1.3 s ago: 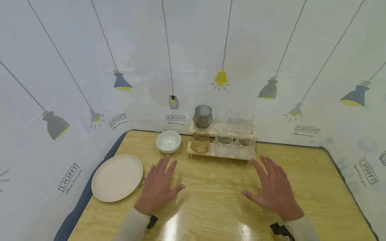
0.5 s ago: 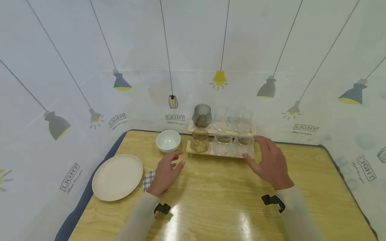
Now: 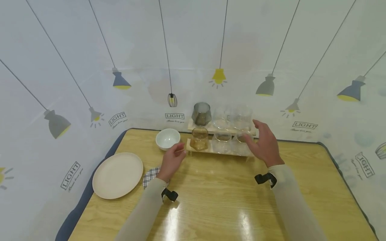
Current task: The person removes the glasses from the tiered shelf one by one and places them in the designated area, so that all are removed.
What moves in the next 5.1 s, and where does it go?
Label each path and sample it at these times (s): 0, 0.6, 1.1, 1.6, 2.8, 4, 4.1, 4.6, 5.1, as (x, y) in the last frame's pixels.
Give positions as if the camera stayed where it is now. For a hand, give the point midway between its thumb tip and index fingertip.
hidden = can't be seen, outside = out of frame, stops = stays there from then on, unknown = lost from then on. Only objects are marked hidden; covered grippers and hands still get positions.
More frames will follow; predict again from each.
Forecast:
clear faceted glass: (242, 118) (243, 118) (243, 118) (248, 117) (272, 148) (268, 155) stops
right hand: (246, 127) (243, 116) (242, 114) (246, 115) (271, 144) (269, 152) (270, 151) (274, 140) (259, 129)

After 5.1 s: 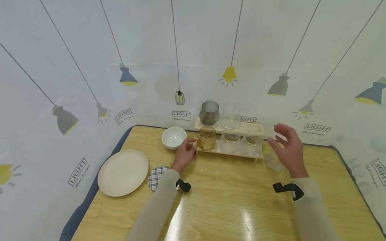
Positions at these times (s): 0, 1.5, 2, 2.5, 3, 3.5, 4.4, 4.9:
clear round glass: (230, 118) (231, 116) (236, 113) (249, 112) (280, 118) (303, 133) (308, 162) (306, 165)
right hand: (269, 130) (229, 112) (233, 108) (248, 108) (276, 114) (299, 127) (303, 154) (303, 156)

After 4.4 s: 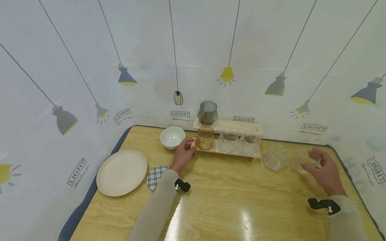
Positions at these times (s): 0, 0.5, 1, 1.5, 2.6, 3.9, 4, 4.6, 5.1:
smoky gray faceted glass: (207, 112) (207, 112) (207, 112) (207, 112) (207, 112) (208, 112) (208, 112) (209, 112) (219, 113)
right hand: (301, 153) (300, 155) (300, 154) (304, 145) (258, 125) (209, 110) (208, 110) (208, 111) (218, 112)

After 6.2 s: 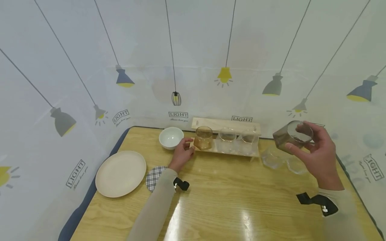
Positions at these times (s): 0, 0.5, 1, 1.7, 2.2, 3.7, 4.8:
smoky gray faceted glass: (293, 137) (331, 145) (335, 155) (328, 166) stops
right hand: (291, 134) (328, 141) (334, 149) (328, 159) (332, 159) (275, 135) (245, 137)

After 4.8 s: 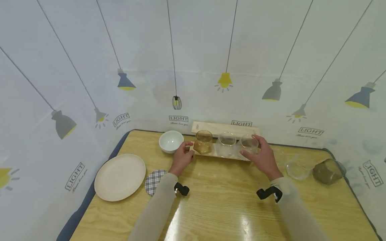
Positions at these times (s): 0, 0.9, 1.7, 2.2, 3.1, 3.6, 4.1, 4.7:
gold-rimmed faceted clear glass: (249, 147) (253, 163) (275, 181) (278, 185) stops
right hand: (245, 141) (250, 156) (271, 172) (274, 175) (279, 171) (271, 160) (251, 149) (230, 141)

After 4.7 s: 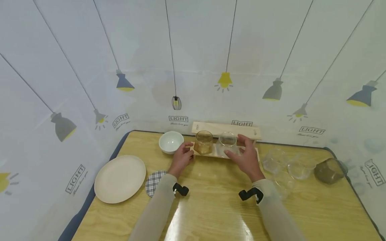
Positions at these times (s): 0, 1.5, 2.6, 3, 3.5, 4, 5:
gold-rimmed round clear glass: (227, 145) (239, 156) (308, 173) (321, 178) (321, 186) (315, 189) (311, 190)
right hand: (231, 141) (237, 152) (302, 169) (316, 171) (315, 180) (312, 182) (319, 181)

